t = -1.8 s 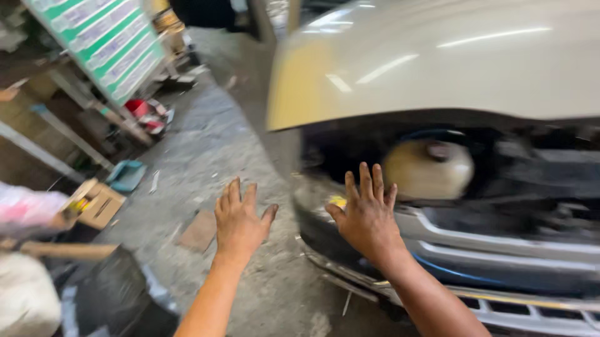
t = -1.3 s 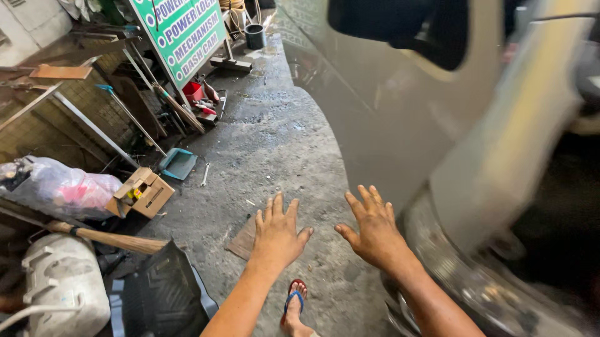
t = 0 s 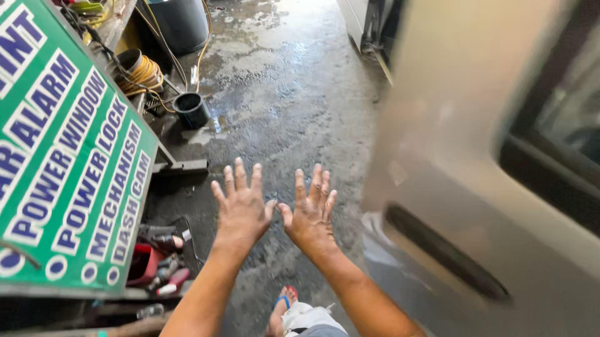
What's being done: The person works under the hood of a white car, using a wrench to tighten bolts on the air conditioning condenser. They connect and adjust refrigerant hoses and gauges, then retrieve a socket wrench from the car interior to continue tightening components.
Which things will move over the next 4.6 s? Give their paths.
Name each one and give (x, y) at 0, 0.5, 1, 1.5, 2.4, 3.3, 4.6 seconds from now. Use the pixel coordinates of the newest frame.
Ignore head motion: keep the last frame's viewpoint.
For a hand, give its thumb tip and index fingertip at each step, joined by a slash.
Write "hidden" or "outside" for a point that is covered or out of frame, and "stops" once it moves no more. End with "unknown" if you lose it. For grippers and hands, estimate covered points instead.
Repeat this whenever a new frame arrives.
metal T-handle socket wrench: hidden hidden hidden hidden outside outside (334, 76)
left hand: (275, 203)/(255, 165) (296, 74)/(291, 41) (361, 72)/(373, 47) (453, 36)/(469, 14) outside outside (388, 58)/(379, 65)
right hand: (281, 208)/(301, 173) (308, 99)/(330, 74) (367, 86)/(394, 75) (451, 49)/(479, 40) outside outside (319, 86)/(304, 91)

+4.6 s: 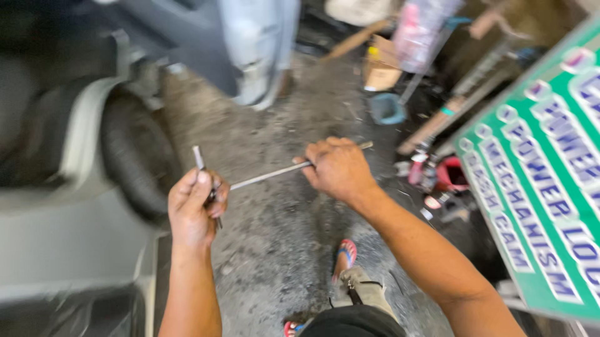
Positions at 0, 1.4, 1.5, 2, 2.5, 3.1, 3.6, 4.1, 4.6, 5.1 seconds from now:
metal T-handle socket wrench: (277, 173) outside outside outside outside outside outside outside outside outside
left hand: (202, 173)/(214, 184) outside outside outside outside outside outside outside outside outside
right hand: (297, 165)/(315, 160) outside outside outside outside outside outside outside outside outside

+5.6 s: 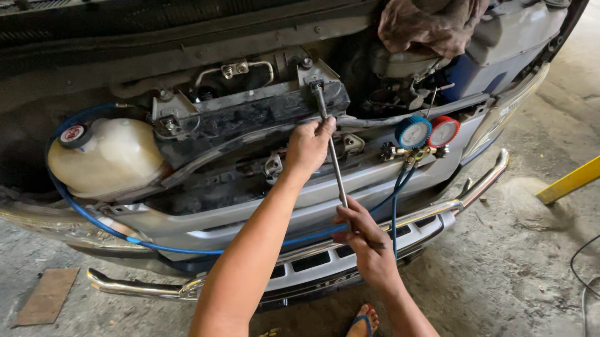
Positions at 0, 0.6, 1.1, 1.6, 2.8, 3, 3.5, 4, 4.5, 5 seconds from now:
left hand: (333, 119)/(329, 135) (344, 160)/(351, 160) (361, 150)/(343, 156) (345, 157)/(357, 156) (358, 175)/(363, 171) (362, 174)/(351, 178) (373, 163)/(352, 168) (353, 151)/(352, 166) (347, 149)/(348, 163) (345, 147)/(345, 160)
right hand: (350, 239)/(338, 210) (393, 220)/(355, 220) (345, 253)/(380, 233) (378, 238)/(356, 241) (388, 237)/(353, 251) (369, 256)/(352, 259) (368, 236)/(361, 247) (388, 235)/(357, 245) (378, 225)/(362, 246) (371, 233)/(362, 262)

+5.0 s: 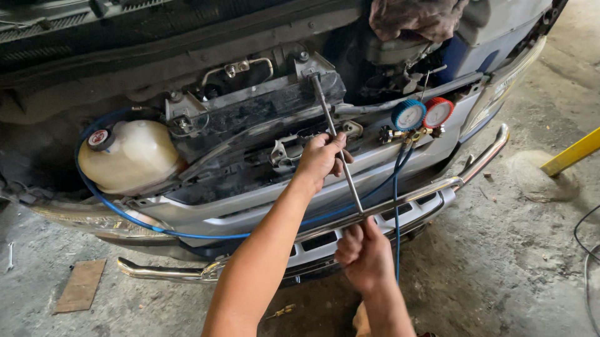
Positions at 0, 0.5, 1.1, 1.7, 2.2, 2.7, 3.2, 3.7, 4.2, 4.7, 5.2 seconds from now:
metal T-handle socket wrench: (339, 150) (342, 149) (336, 148) (339, 148) (339, 148) (341, 139) (332, 154) (238, 191) (226, 184) (217, 192) (215, 189)
left hand: (343, 133)/(343, 145) (345, 130)/(345, 142) (340, 131)/(340, 141) (341, 127)/(341, 136) (340, 125)/(342, 133) (341, 120)/(345, 130) (330, 131)/(337, 147) (226, 156)/(238, 167) (221, 171)/(230, 163) (220, 165)/(221, 168) (222, 169)/(223, 172)
right hand: (369, 211)/(362, 237) (391, 221)/(362, 227) (366, 211)/(356, 220) (377, 209)/(360, 226) (361, 223)/(380, 214) (365, 189)/(353, 185) (355, 210)/(345, 202) (254, 244)/(254, 226) (231, 256)/(241, 227) (217, 235)/(228, 235) (212, 230)/(207, 225)

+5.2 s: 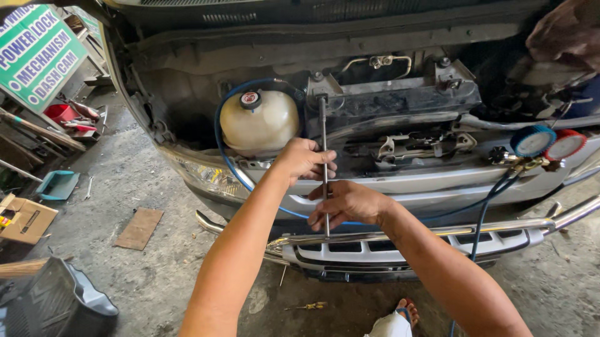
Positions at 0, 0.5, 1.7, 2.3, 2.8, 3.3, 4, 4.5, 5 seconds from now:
left hand: (332, 153)/(329, 157) (329, 150)/(329, 152) (332, 140)/(334, 145) (332, 141)/(329, 145) (332, 140)/(325, 143) (330, 133)/(331, 134) (308, 206)/(336, 192) (401, 238)/(403, 204) (407, 240)/(405, 208)
right hand: (321, 206)/(310, 201) (324, 195)/(315, 193) (320, 176)/(311, 179) (315, 174)/(310, 179) (315, 172)/(313, 182) (307, 224)/(342, 180) (323, 221)/(320, 198) (331, 215)/(328, 195) (333, 214)/(328, 195)

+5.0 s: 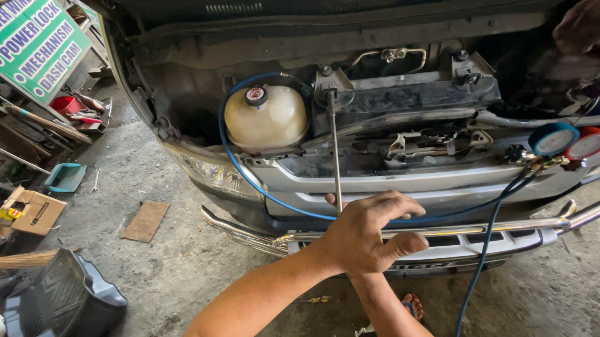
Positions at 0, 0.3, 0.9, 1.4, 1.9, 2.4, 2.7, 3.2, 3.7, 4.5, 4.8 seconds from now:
metal T-handle socket wrench: (336, 167) (338, 166) (358, 194) (378, 208) (381, 213) (339, 198) (333, 277) hidden hidden (348, 184) (319, 183)
left hand: (422, 251)/(418, 213) (445, 249)/(435, 214) (312, 147)/(302, 133) (311, 144)/(310, 140) (314, 142)/(311, 137) (329, 145)/(322, 145) (289, 138)/(278, 130) outside outside (306, 107)/(303, 104) (323, 181)/(319, 172)
right hand: (340, 214)/(335, 194) (342, 214)/(336, 194) (366, 256)/(355, 229) (382, 271)/(372, 241) (385, 273)/(375, 246) (343, 261)/(345, 230) (333, 290)/(329, 278) (334, 274)/(332, 268) (374, 236)/(372, 230) (352, 178)/(348, 175) (328, 178)/(326, 175)

